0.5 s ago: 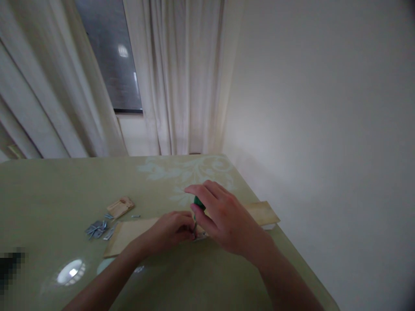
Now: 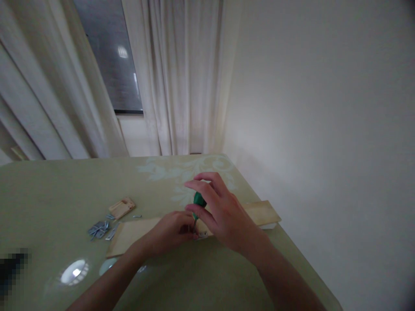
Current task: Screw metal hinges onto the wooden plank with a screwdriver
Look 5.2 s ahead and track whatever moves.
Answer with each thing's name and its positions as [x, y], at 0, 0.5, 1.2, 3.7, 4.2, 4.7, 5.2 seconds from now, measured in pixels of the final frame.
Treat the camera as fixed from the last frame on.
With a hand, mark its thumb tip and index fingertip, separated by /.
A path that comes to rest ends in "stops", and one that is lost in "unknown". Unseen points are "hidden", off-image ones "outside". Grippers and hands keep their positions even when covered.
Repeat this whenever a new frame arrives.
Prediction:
green-handled screwdriver: [198, 204] [213, 198] [215, 205] [237, 243] [238, 242] [243, 233] [241, 229]
larger metal hinge: [202, 234] [202, 234] [192, 232] [188, 228] [188, 228] [190, 227] [147, 225]
left hand: [197, 237]/[193, 238] [198, 234]/[190, 235] [192, 220]/[188, 223] unknown
right hand: [192, 206]/[185, 188] [213, 189]/[208, 172] [215, 187]/[207, 173] [240, 210]/[240, 209] [242, 210]/[241, 209] [251, 207]/[251, 206] [252, 207]/[251, 205]

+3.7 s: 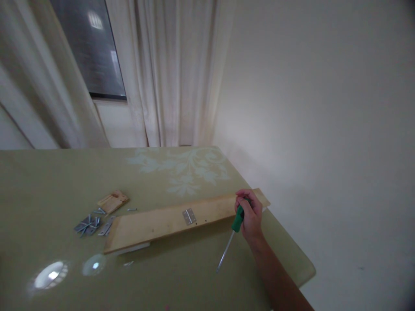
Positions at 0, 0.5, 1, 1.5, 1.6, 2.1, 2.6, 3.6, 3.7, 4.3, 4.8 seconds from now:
green-handled screwdriver: [236, 225] [236, 225] [241, 217] [238, 214] [238, 212] [235, 213] [234, 191] [259, 184] [258, 186] [233, 197] [229, 200]
larger metal hinge: [189, 216] [189, 216] [191, 214] [146, 217] [137, 217] [97, 219] [95, 222] [87, 228] stops
right hand: [238, 196]/[238, 195] [240, 196]/[239, 196] [247, 193]/[247, 193] [247, 194]/[246, 192] [246, 193]/[245, 192] [245, 188]/[236, 192] [242, 190]/[241, 188] [267, 186]/[252, 184] [261, 187]/[250, 185] [228, 199]/[233, 207] [224, 202]/[228, 209]

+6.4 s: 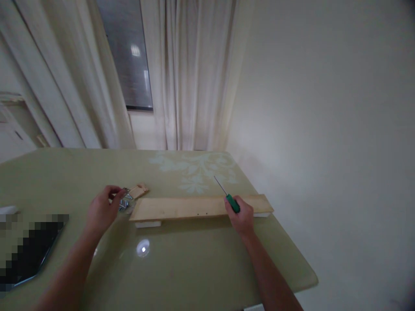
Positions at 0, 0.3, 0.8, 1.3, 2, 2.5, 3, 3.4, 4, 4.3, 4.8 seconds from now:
green-handled screwdriver: [230, 199] [230, 200] [229, 201] [215, 221] [213, 211] [214, 208] [212, 209] [213, 209] [223, 195] [228, 192] [233, 190]
small metal hinge: [125, 192] [185, 199] [201, 210] [205, 219] [205, 212] stops
left hand: [124, 191]/[121, 193] [185, 198]/[182, 199] [198, 213]/[197, 211] [202, 220]/[206, 218] [197, 214]/[203, 212] [201, 218]/[202, 214] stops
right hand: [226, 200]/[229, 207] [227, 201]/[230, 207] [224, 203]/[224, 209] [210, 221]/[208, 219] [206, 212]/[206, 216] [209, 209]/[213, 220] [207, 211]/[212, 221] [208, 211]/[214, 220] [224, 201]/[223, 195] [226, 198]/[229, 193] [232, 197]/[234, 187]

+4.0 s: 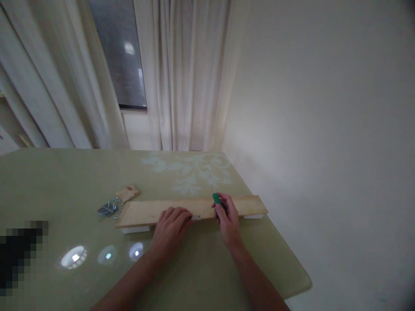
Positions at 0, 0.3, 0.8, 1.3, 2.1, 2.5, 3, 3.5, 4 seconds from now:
green-handled screwdriver: [216, 197] [221, 193] [226, 192] [229, 196] [229, 188] [226, 196] [231, 210] [229, 210] [227, 209]
left hand: [191, 219]/[192, 218] [192, 220]/[192, 217] [191, 220]/[192, 217] [192, 220]/[192, 216] [193, 221]/[191, 216] [194, 222]/[192, 216] [193, 222]/[192, 216] [185, 209]/[183, 201] [97, 212]/[97, 214]
right hand: [217, 203]/[216, 197] [219, 201]/[222, 195] [225, 199]/[228, 189] [235, 194]/[229, 192] [239, 193]/[234, 192] [240, 193]/[233, 192] [229, 194]/[225, 193] [229, 194]/[220, 192] [229, 194]/[223, 191]

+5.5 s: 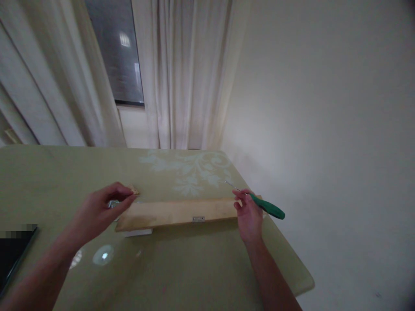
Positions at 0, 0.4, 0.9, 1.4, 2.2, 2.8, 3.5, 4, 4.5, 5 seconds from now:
green-handled screwdriver: [261, 204] [238, 164] [223, 167] [225, 172] [203, 265] [223, 236] [206, 181] [208, 181] [207, 182] [211, 180]
small metal hinge: [198, 219] [198, 219] [198, 219] [198, 219] [205, 223] [209, 226] [187, 177] [189, 176] [192, 177] [194, 180]
small silver screw: [139, 195] [196, 208] [196, 212] [195, 214] [189, 198] [190, 203] [185, 178] [185, 177] [186, 177] [185, 187]
left hand: [135, 198]/[131, 198] [192, 205]/[194, 208] [194, 209]/[193, 213] [195, 210]/[197, 212] [187, 196]/[190, 198] [189, 200]/[191, 202] [185, 181]/[186, 180] [185, 180]/[187, 179] [183, 179]/[183, 178] [185, 182]/[190, 180]
right hand: [247, 194]/[243, 193] [221, 159]/[234, 167] [209, 164]/[220, 168] [210, 168]/[223, 173] [205, 264]/[192, 245] [210, 227]/[209, 228] [191, 180]/[187, 175] [192, 183]/[185, 171] [192, 182]/[189, 177] [191, 182]/[198, 181]

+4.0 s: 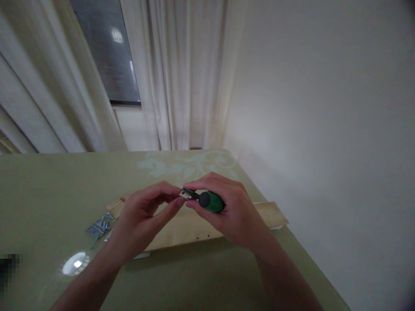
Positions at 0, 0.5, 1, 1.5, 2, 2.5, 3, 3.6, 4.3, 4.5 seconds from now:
green-handled screwdriver: [213, 202] [212, 203] [217, 199] [215, 212] [219, 212] [221, 214] [220, 217] [219, 218] [222, 220] [224, 221]
small metal hinge: [188, 194] [192, 196] [194, 198] [195, 216] [197, 215] [198, 217] stops
small silver screw: [184, 196] [184, 196] [183, 211] [185, 228] hidden hidden hidden hidden hidden hidden
left hand: [183, 200]/[186, 198] [180, 199]/[181, 197] [183, 205]/[190, 201] [186, 217]/[195, 218] [185, 218]/[195, 216] [186, 220]/[197, 219] [187, 224]/[197, 223] [187, 227]/[197, 222] stops
right hand: [191, 206]/[181, 191] [192, 204]/[187, 199] [191, 204]/[199, 200] [192, 217]/[200, 217] [196, 220]/[202, 217] [198, 219]/[203, 219] [197, 224]/[201, 224] [196, 224]/[202, 224] [202, 219]/[203, 222] [204, 218]/[200, 222]

